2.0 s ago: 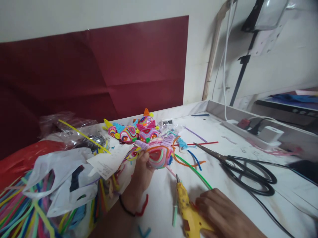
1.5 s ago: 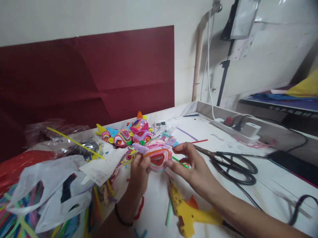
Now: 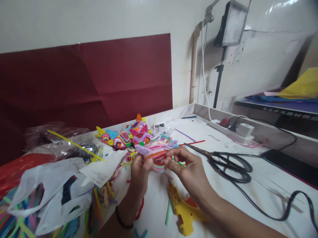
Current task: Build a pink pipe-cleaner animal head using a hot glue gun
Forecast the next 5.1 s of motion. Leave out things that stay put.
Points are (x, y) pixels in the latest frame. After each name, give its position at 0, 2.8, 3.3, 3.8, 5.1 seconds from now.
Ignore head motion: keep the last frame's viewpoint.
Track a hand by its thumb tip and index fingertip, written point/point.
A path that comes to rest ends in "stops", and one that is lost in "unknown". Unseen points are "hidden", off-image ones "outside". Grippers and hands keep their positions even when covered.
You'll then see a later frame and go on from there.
pink pipe-cleaner animal head: (158, 156) (146, 154) (145, 152) (145, 153) (143, 151)
right hand: (166, 160)/(166, 158) (148, 153)/(151, 148) (147, 153)/(151, 147) (145, 154)/(152, 146) (148, 149)/(151, 143)

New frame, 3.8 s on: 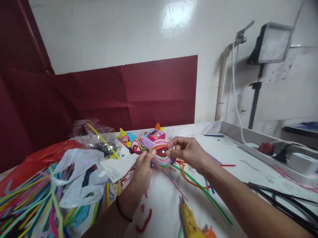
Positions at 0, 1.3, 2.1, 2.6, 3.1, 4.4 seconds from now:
right hand: (162, 153)/(169, 149) (166, 150)/(169, 146) (162, 154)/(156, 153) (164, 153)/(157, 153) (164, 152)/(159, 153) unknown

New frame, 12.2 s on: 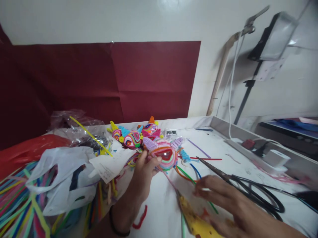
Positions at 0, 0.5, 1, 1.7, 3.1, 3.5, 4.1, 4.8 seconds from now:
pink pipe-cleaner animal head: (163, 155) (167, 155) (169, 156) (171, 159) (173, 162) (167, 159) (159, 143) (165, 145)
left hand: (161, 157)/(158, 149) (164, 160)/(160, 153) (166, 161)/(162, 155) (168, 163)/(165, 157) (168, 161)/(165, 158) (160, 155)/(162, 150) (152, 139)/(157, 136) (160, 141)/(158, 136)

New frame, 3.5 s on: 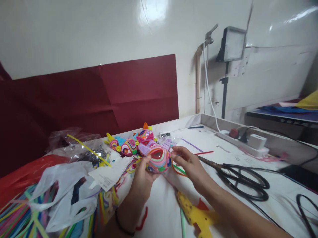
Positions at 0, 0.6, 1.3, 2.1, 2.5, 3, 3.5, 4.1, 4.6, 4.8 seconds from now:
pink pipe-cleaner animal head: (158, 158) (148, 144) (154, 145) (154, 145) (155, 145) (156, 145) (156, 145) (153, 145) stops
left hand: (151, 154)/(154, 151) (142, 142)/(147, 138) (148, 142)/(147, 139) (148, 143)/(147, 140) (149, 143)/(147, 141) (150, 143)/(148, 141) (150, 144)/(149, 140) (147, 143)/(150, 138) (145, 142)/(149, 138) (145, 142)/(150, 137)
right hand: (171, 154)/(171, 149) (157, 136)/(157, 136) (159, 139)/(163, 137) (159, 140)/(160, 135) (161, 140)/(162, 136) (163, 140)/(163, 137) (163, 141)/(163, 137) (159, 137)/(159, 136) (161, 136)/(161, 137) (160, 133)/(161, 137)

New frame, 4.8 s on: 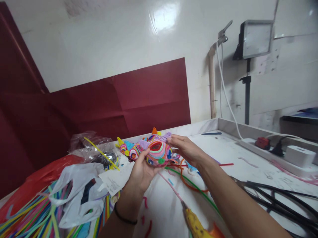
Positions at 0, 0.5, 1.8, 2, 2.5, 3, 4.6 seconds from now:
pink pipe-cleaner animal head: (158, 151) (157, 151) (153, 152) (153, 152) (154, 153) (153, 153) (153, 156)
left hand: (150, 148)/(155, 143) (150, 149)/(155, 144) (154, 150)/(148, 142) (155, 150)/(148, 143) (155, 150)/(149, 143) (155, 152)/(151, 145) (155, 154)/(150, 145)
right hand: (165, 140)/(166, 143) (162, 152)/(157, 140) (157, 149)/(156, 152) (157, 149)/(157, 154) (157, 150)/(157, 153) (156, 151)/(156, 153) (158, 152)/(159, 156)

